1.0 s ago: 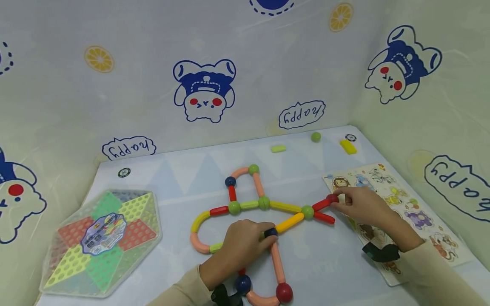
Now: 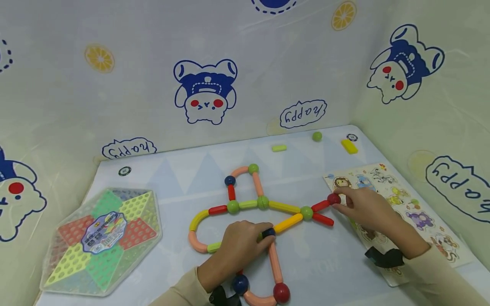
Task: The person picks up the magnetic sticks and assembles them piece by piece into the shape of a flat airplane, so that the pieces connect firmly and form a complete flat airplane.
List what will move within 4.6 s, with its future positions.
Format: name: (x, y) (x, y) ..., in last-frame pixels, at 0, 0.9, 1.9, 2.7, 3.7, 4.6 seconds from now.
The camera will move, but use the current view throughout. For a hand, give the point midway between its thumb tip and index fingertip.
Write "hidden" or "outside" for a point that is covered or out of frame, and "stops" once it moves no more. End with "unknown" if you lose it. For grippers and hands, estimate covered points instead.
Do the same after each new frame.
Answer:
red magnetic ball: (334, 199) (319, 193) stops
green magnetic ball: (317, 136) (317, 136) (316, 139) (338, 214) (334, 223) (334, 223)
left hand: (273, 235) (267, 234) stops
right hand: (333, 202) (325, 190) (319, 140) (339, 216) (339, 187) (281, 149)

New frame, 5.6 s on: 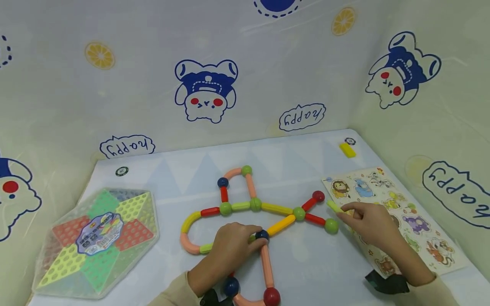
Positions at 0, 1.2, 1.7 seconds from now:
short light green magnetic stick: (335, 208) (323, 206) (323, 207)
right hand: (338, 213) (325, 212) (325, 214)

